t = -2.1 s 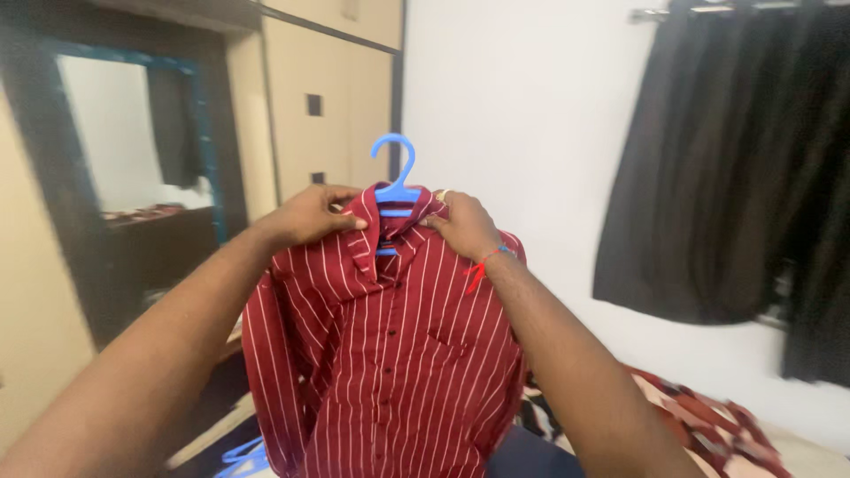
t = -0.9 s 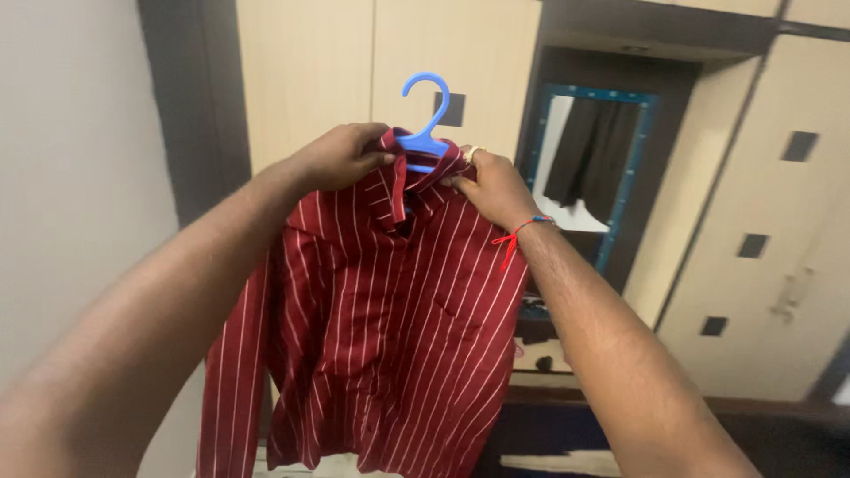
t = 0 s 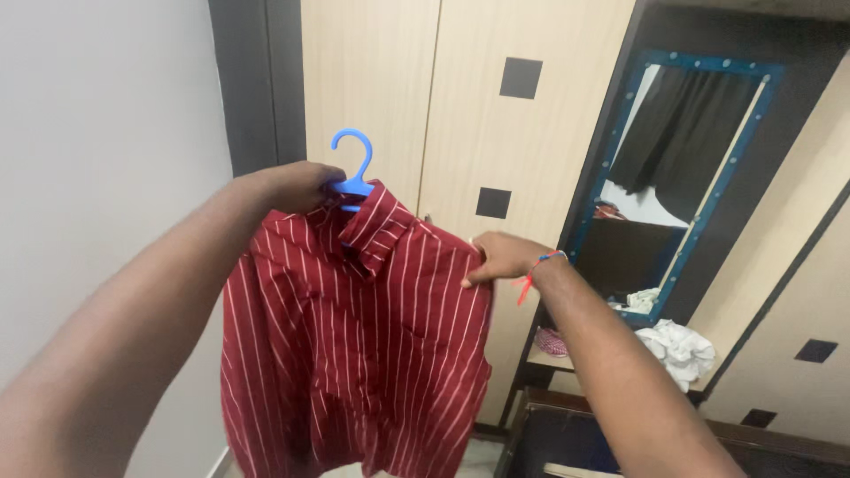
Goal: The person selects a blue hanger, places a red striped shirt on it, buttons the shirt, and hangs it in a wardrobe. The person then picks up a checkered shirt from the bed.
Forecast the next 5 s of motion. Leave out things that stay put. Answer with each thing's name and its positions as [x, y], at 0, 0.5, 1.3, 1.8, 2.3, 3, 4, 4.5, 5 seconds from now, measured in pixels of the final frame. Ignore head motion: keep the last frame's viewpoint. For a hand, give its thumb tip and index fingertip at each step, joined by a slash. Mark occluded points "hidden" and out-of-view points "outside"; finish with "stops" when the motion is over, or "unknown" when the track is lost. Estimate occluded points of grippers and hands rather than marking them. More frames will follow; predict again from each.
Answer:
red striped shirt on blue hanger: [361, 339] [371, 348] [359, 338] [345, 332] [322, 342] [338, 361] [352, 336] [352, 348] [340, 355]
light wood wardrobe door with black squares: [505, 179] [505, 179] [505, 179] [505, 179] [505, 179] [505, 179] [430, 204] [430, 215] [408, 220]
left hand: [330, 199]/[339, 197] [370, 216]/[377, 210] [347, 229]/[356, 221] [333, 241]/[338, 234] [308, 268]/[327, 259] [353, 298]/[370, 298] [368, 301]/[383, 297] [367, 309]/[376, 308] [364, 316]/[375, 315]
right hand: [465, 287]/[473, 274] [477, 324]/[479, 320] [443, 304]/[448, 282] [390, 281]/[391, 244] [367, 282]/[381, 286] [417, 276]/[432, 284] [409, 276]/[408, 289] [407, 277]/[406, 287] [403, 290]/[404, 308]

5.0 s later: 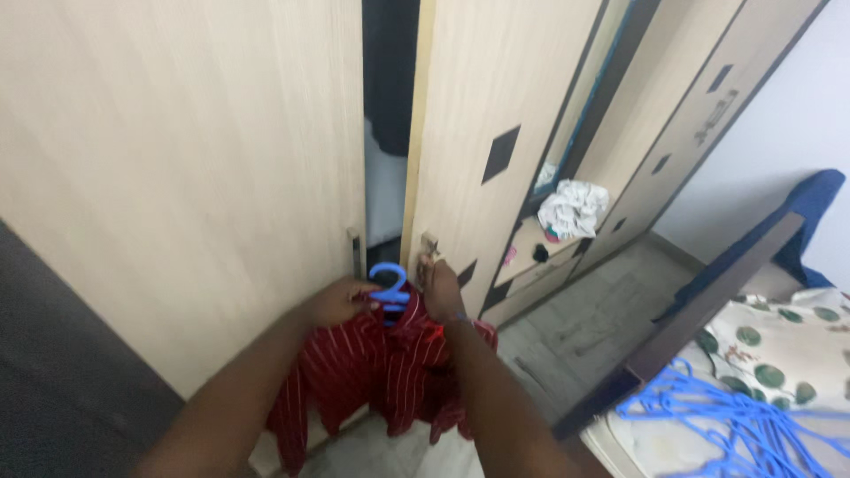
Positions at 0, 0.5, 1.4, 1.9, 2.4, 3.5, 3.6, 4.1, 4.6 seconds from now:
red striped shirt on blue hanger: [376, 369] [425, 401] [480, 452] [497, 421] [504, 398] [489, 384] [489, 388] [478, 408] [441, 395]
light wood wardrobe door with black squares: [485, 159] [519, 176] [579, 196] [593, 184] [604, 175] [598, 187] [600, 188] [581, 224] [581, 224]
left hand: [381, 304]/[390, 295] [414, 327]/[427, 312] [495, 350]/[503, 337] [527, 322]/[539, 312] [548, 306]/[562, 295] [543, 304]/[557, 287] [544, 306]/[556, 288] [506, 318]/[520, 303] [437, 312]/[446, 294]
right hand: [427, 251]/[425, 270] [476, 285]/[471, 305] [575, 322]/[574, 331] [608, 334]/[609, 329] [618, 334]/[621, 328] [633, 349]/[635, 358] [616, 353]/[624, 355] [556, 398]/[577, 384] [504, 336]/[508, 328]

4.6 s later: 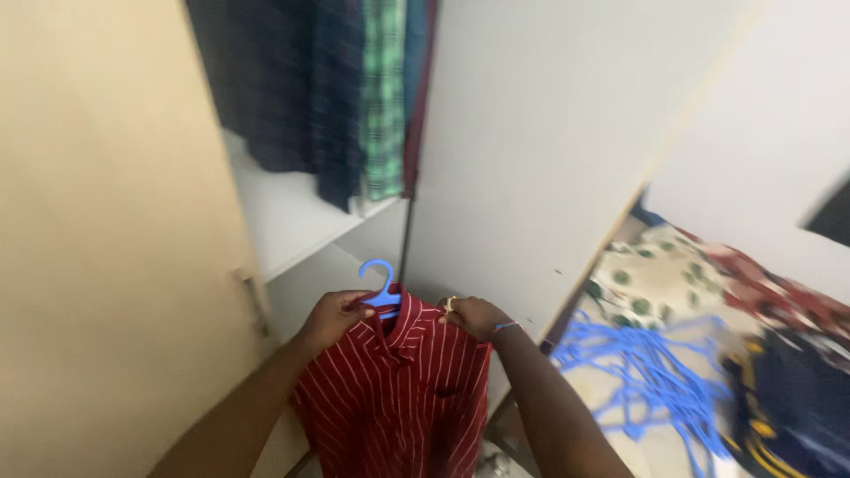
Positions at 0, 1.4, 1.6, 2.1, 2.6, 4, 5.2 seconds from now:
red striped shirt on blue hanger: [396, 392] [307, 376] [305, 375] [297, 371] [304, 368] outside outside
plain light wood wardrobe door: [120, 252] [120, 252] [120, 252] [58, 220] [66, 219] outside outside
left hand: [372, 312]/[377, 293] [232, 309]/[234, 306] [238, 311]/[237, 295] [237, 311]/[238, 304] [234, 306]/[233, 298] [172, 466]/outside outside
right hand: [440, 316]/[442, 310] [320, 301]/[315, 298] [317, 301]/[314, 298] [310, 299]/[307, 294] [318, 298]/[310, 298] [256, 377]/[238, 380] outside

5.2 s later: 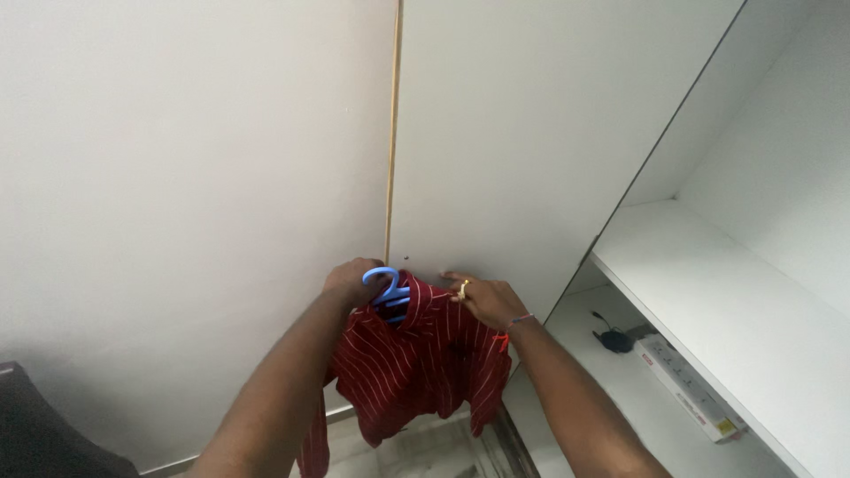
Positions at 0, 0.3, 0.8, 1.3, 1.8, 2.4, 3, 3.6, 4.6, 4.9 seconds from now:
red striped shirt on blue hanger: [414, 361] [401, 362] [415, 378] [457, 402] [578, 349] [743, 280] outside outside outside outside
plain light wood wardrobe door: [518, 159] [498, 161] [524, 175] [544, 186] stops
left hand: [389, 276]/[380, 281] [369, 287]/[364, 287] [384, 305]/[379, 314] [425, 371]/[403, 392] [574, 331]/[561, 324] [790, 126]/[774, 122] outside outside outside outside
right hand: [455, 297]/[452, 293] [441, 297]/[432, 284] [455, 314]/[446, 303] [518, 338]/[515, 334] [686, 320]/[691, 313] outside outside outside outside outside

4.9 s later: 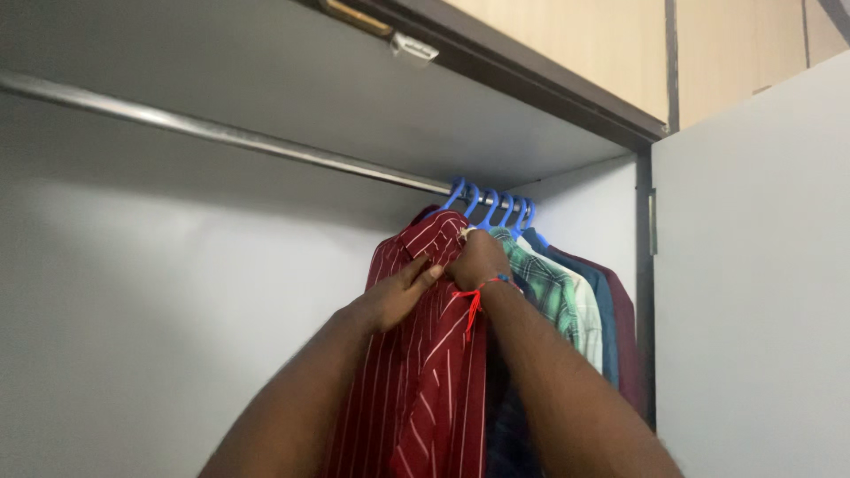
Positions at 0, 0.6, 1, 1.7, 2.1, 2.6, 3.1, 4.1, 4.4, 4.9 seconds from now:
red striped shirt on blue hanger: [422, 358] [425, 339] [437, 333] [438, 338] [426, 348] [375, 354] stops
left hand: [438, 268]/[424, 253] [442, 251]/[431, 242] [461, 258]/[447, 246] [455, 256]/[439, 243] [446, 252]/[420, 224] [390, 243]/[359, 196] [341, 217]/[304, 155] [80, 2]/outside unknown
right hand: [448, 271]/[464, 250] [455, 285]/[460, 262] [467, 277]/[465, 243] [455, 266]/[469, 262] [445, 267]/[463, 218] [424, 244]/[454, 190] [408, 225]/[446, 160] outside unknown

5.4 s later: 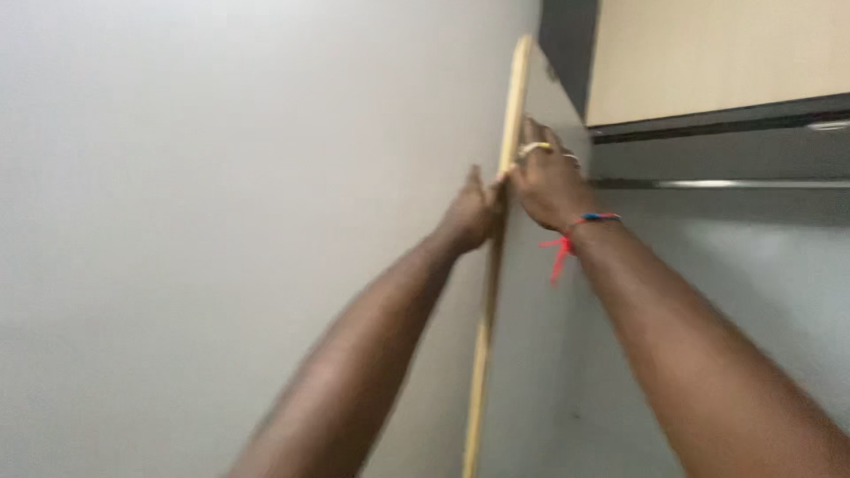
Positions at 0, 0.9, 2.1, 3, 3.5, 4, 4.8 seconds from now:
plain light wood wardrobe door: [525, 292] [556, 239] [629, 226] [651, 212] [671, 209] [661, 202] [662, 220]
left hand: [506, 174]/[469, 165] [580, 257]/[575, 224] [817, 196]/[717, 108] outside/[785, 96] outside/[826, 95] outside/[826, 99] outside/[834, 122]
right hand: [511, 166]/[527, 113] [552, 162]/[593, 118] [739, 81]/[803, 44] [816, 79]/outside outside outside outside

